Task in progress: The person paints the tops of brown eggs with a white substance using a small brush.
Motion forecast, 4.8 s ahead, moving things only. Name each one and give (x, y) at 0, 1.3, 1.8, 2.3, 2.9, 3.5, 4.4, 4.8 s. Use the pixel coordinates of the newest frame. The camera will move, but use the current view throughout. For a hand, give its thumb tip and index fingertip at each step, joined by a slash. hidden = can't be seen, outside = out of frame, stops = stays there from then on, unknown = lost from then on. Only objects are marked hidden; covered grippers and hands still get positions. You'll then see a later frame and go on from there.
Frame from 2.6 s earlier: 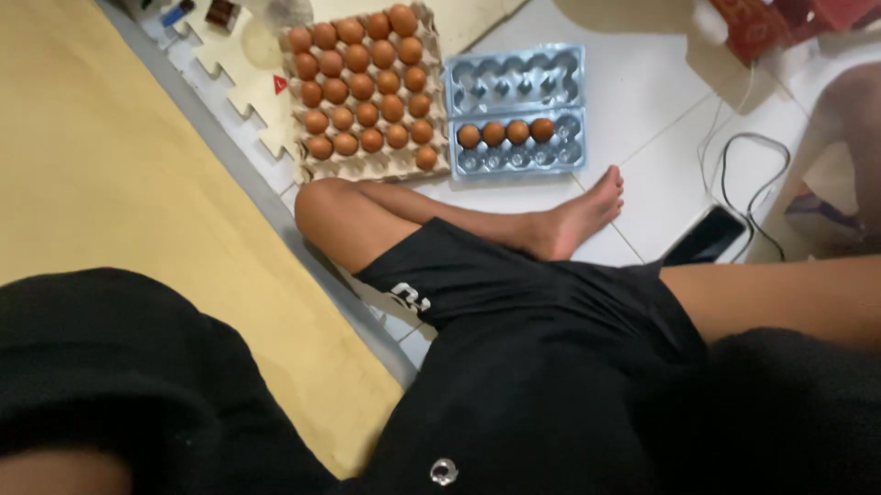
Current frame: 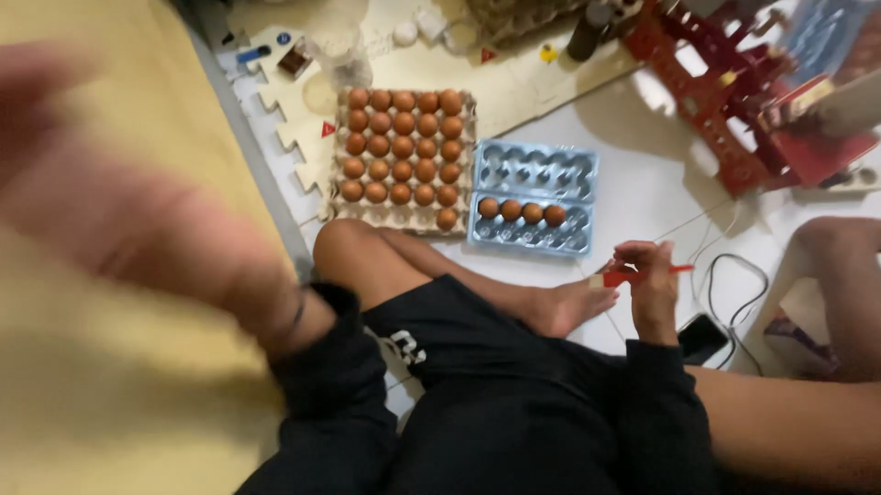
brown egg: (446, 219) hidden (475, 216) (526, 252) (530, 245) (523, 243) (521, 239) (524, 235)
red brush with white bristles: (639, 275) (548, 283) (567, 266) (572, 259) (562, 267) (554, 271) (570, 256) (563, 257)
left hand: outside (453, 215)/(446, 209) (483, 212)/(476, 204) (521, 238)/(531, 240) (517, 234)/(538, 245) (514, 230)/(532, 238) (506, 221)/(526, 229) (508, 220)/(529, 230)
right hand: (673, 243)/(619, 248) (542, 281)/(535, 279) (572, 263)/(561, 258) (577, 255)/(566, 250) (558, 266)/(558, 257) (549, 270)/(550, 269) (567, 250)/(566, 249) (566, 255)/(563, 255)

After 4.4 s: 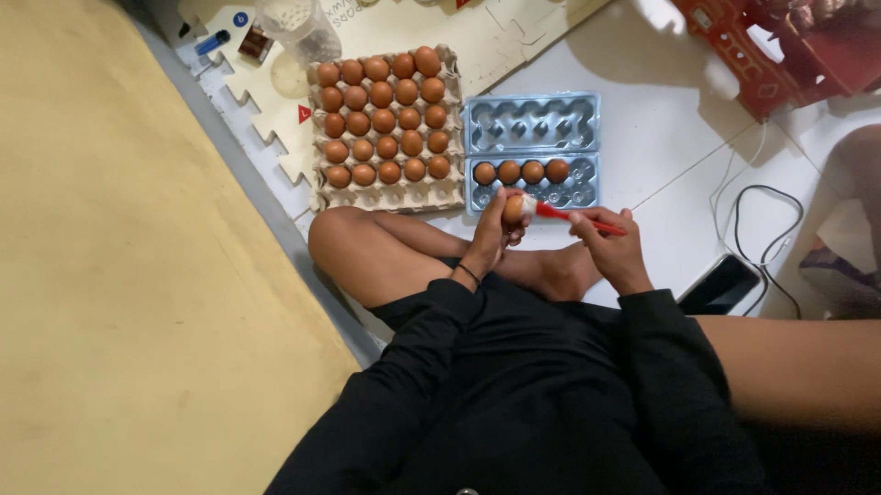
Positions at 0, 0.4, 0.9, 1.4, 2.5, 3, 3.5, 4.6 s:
right hand: (567, 212)/(567, 210) (567, 217)/(565, 217) (568, 219)/(563, 226) (568, 211)/(563, 229) (557, 220)/(564, 244) (558, 219)/(561, 241) (558, 218)/(557, 233) (565, 214)/(565, 209)

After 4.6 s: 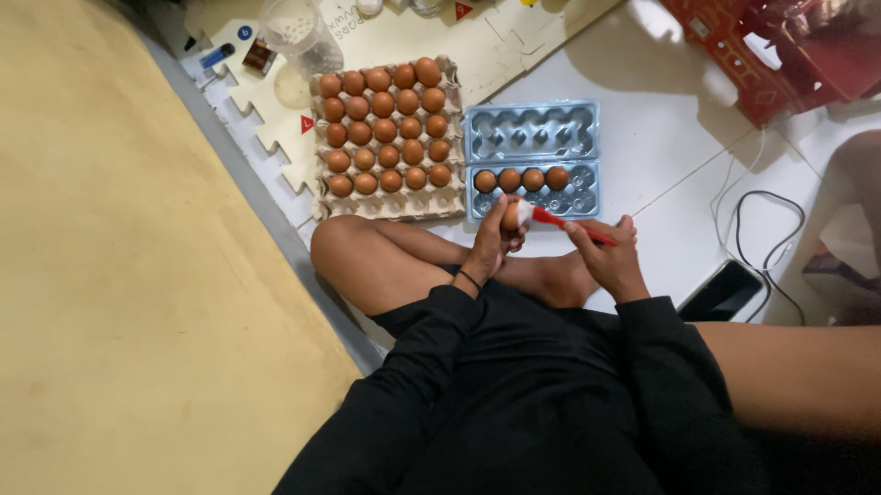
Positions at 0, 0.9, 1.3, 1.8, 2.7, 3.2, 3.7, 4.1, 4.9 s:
right hand: (565, 222)/(564, 217) (563, 228)/(560, 229) (558, 234)/(555, 233) (561, 231)/(557, 225) (567, 225)/(562, 231) (572, 220)/(569, 231) (557, 225)/(552, 225) (560, 221)/(554, 220) (566, 226)/(561, 228)

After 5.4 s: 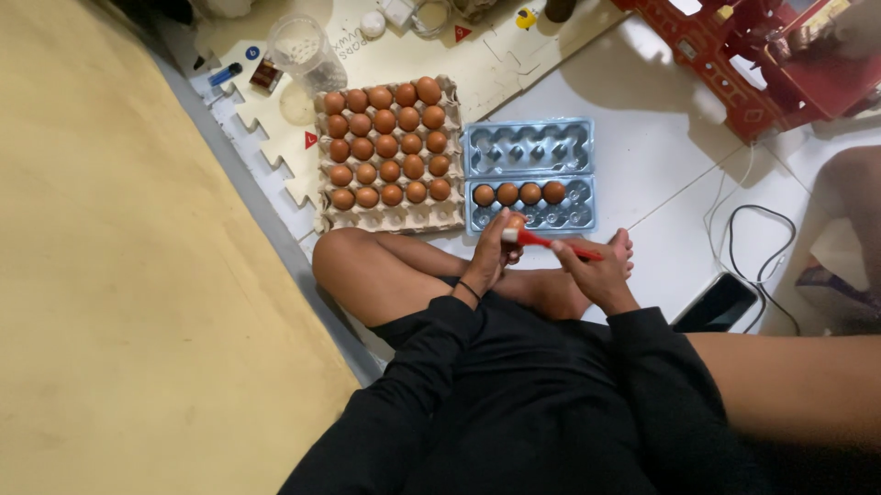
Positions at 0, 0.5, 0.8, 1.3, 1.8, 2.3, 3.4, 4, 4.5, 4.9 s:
red brush with white bristles: (552, 245) (552, 246) (554, 240) (554, 247) (560, 241) (564, 239) (558, 240) (556, 249) (566, 233) (566, 243)
right hand: (552, 243)/(551, 250) (547, 242)/(547, 249) (554, 236)/(551, 243) (553, 241)/(554, 255) (559, 239)/(557, 244) (562, 239)/(558, 242) (560, 241)/(557, 243) (555, 244)/(553, 249) (566, 232)/(560, 246) (559, 238)/(551, 228)

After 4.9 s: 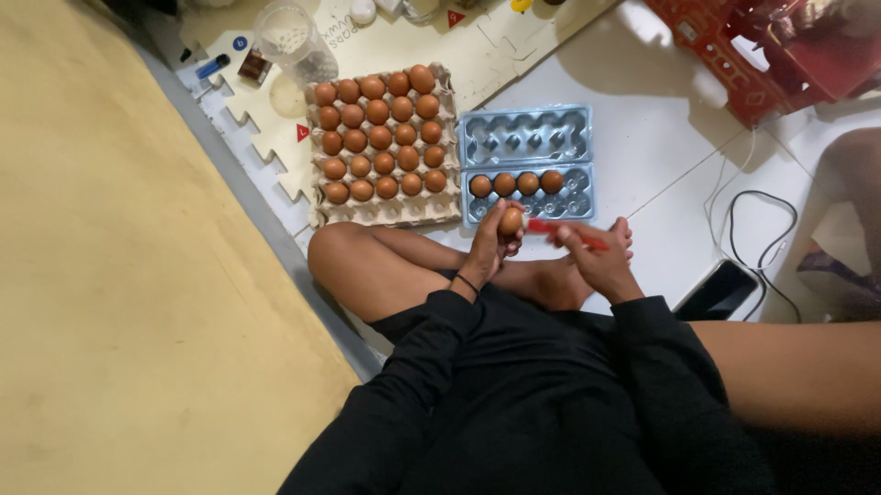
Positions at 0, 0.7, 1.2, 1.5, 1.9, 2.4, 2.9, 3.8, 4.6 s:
red brush with white bristles: (564, 234) (553, 242) (556, 251) (555, 251) (550, 249) (573, 227) (566, 239) stops
right hand: (558, 229)/(549, 219) (548, 242)/(539, 231) (547, 243)/(540, 249) (545, 248)/(541, 238) (538, 243)/(535, 232) (566, 221)/(566, 211) (551, 230)/(553, 222) (537, 224)/(541, 209) (529, 235)/(532, 224)

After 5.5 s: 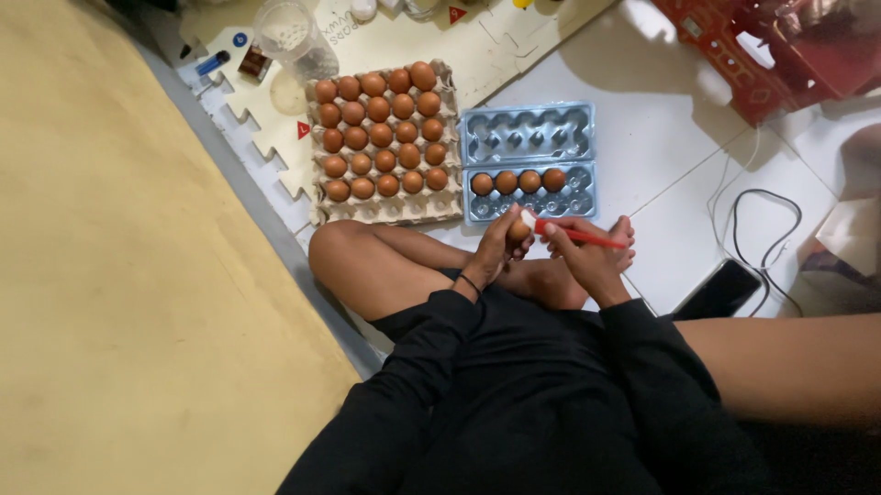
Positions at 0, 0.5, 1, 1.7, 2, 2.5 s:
right hand: (542, 224)/(545, 224) (547, 213)/(544, 219) (543, 233)/(541, 234) (554, 225)/(551, 220) (564, 221)/(561, 214) (557, 228)/(547, 222)

